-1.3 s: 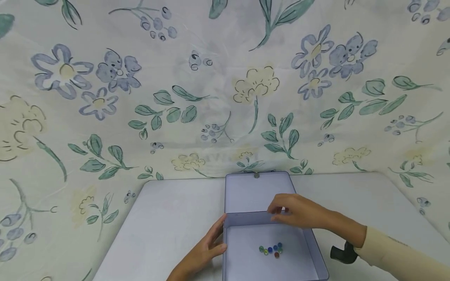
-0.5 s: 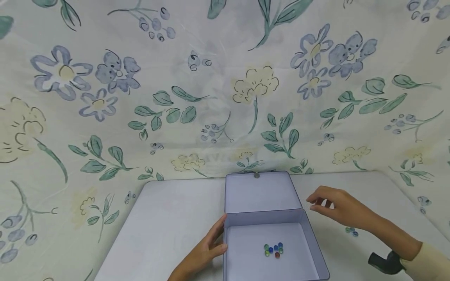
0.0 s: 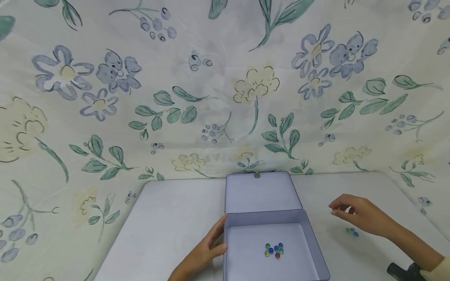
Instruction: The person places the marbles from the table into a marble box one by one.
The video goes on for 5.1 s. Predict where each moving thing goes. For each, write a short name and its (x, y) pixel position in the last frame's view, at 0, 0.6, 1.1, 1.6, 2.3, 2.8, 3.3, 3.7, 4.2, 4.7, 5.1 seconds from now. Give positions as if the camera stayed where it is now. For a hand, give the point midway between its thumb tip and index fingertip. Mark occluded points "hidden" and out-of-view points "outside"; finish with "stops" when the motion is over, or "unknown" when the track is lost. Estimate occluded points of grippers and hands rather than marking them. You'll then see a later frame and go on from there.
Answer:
green glass marble: (348, 230) (348, 230) (348, 230) (347, 231) (347, 231) (348, 225) (347, 219) (345, 219) (342, 215) (334, 211) (323, 207)
right hand: (317, 209) (332, 223) (334, 230) (334, 231) (333, 231) (334, 226) (333, 220) (331, 220) (327, 215) (320, 210) (309, 206)

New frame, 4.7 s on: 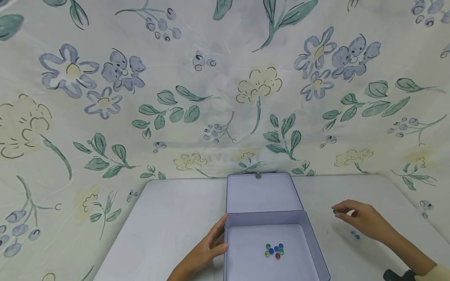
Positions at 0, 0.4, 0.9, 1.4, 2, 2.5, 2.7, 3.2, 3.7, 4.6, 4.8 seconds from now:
green glass marble: (335, 212) (324, 207) (310, 203) (294, 205) (270, 211) (252, 222) (249, 225) (244, 233) (245, 239) (249, 244) (249, 245)
right hand: (321, 211) (310, 207) (296, 204) (281, 205) (257, 211) (239, 220) (236, 225) (231, 233) (234, 238) (235, 243) (235, 243)

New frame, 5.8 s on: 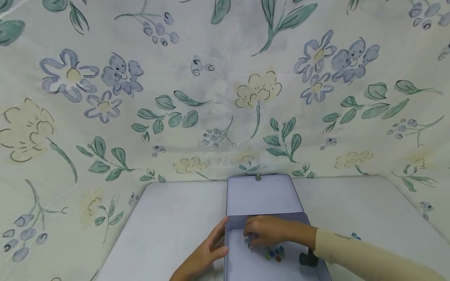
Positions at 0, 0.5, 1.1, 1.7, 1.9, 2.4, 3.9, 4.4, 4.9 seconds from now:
green glass marble: (250, 246) (265, 255) stops
right hand: (237, 240) (242, 235) (261, 228) (295, 218) (306, 217) (329, 219) (337, 238) stops

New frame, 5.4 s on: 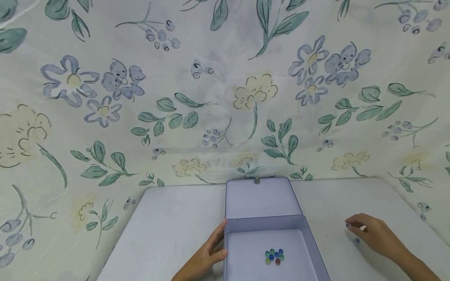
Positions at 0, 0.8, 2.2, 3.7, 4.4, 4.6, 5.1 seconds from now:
light blue glass marble: (348, 225) (321, 211) (283, 212) (259, 220) (252, 231) (250, 239) (250, 248)
right hand: (334, 226) (308, 211) (271, 214) (246, 222) (239, 233) (238, 239) (237, 246)

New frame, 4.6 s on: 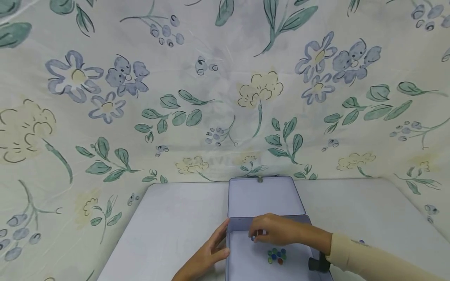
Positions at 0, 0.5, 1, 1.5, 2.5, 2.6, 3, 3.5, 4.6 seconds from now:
light blue glass marble: (253, 238) (253, 247) (256, 249) (258, 250) (265, 255) stops
right hand: (241, 238) (240, 245) (243, 247) (244, 248) (243, 236) (244, 235) (256, 231) (279, 221) (336, 226)

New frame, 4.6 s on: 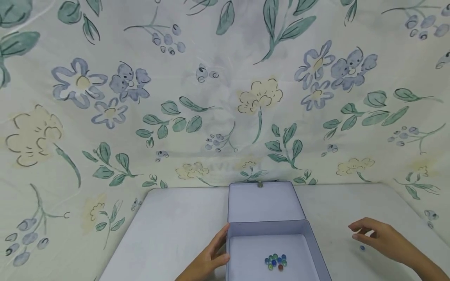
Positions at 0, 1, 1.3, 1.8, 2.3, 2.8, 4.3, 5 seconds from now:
dark blue glass marble: (362, 247) (362, 247) (362, 247) (362, 246) (358, 238) (351, 227) (302, 211) (272, 220)
right hand: (337, 231) (346, 247) (346, 246) (347, 246) (342, 238) (336, 226) (289, 211) (258, 219)

